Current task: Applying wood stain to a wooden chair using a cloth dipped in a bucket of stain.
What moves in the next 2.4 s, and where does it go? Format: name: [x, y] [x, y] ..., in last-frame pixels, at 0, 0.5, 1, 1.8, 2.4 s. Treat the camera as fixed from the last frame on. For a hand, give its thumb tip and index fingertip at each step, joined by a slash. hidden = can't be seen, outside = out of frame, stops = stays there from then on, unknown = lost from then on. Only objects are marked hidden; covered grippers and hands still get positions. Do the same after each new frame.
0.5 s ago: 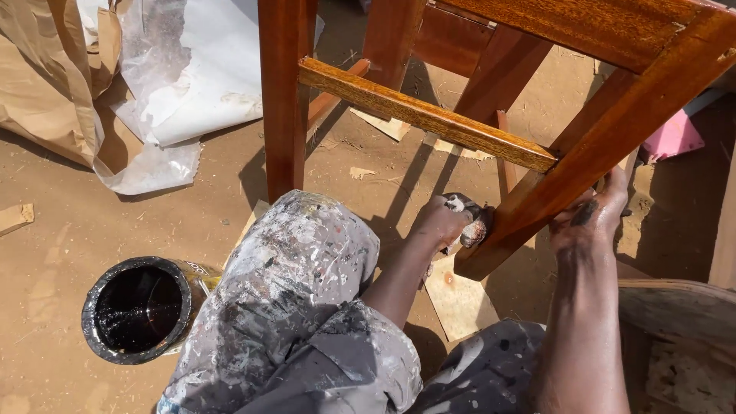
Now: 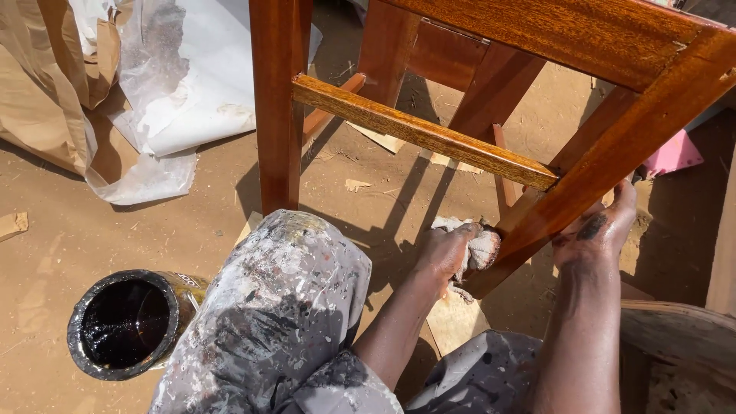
stain-soaked white cloth pad: [475, 246] [420, 247] [95, 288] [163, 346] [102, 267]
left hand: [470, 233]/[462, 247] [420, 262]/[404, 243] [99, 295]/[94, 271] [166, 326]/[168, 344] [67, 255]/[72, 250]
right hand: [628, 178]/[589, 169] [684, 211]/[666, 197] [365, 193]/[369, 177] [281, 184]/[281, 174] [443, 56]/[453, 38]

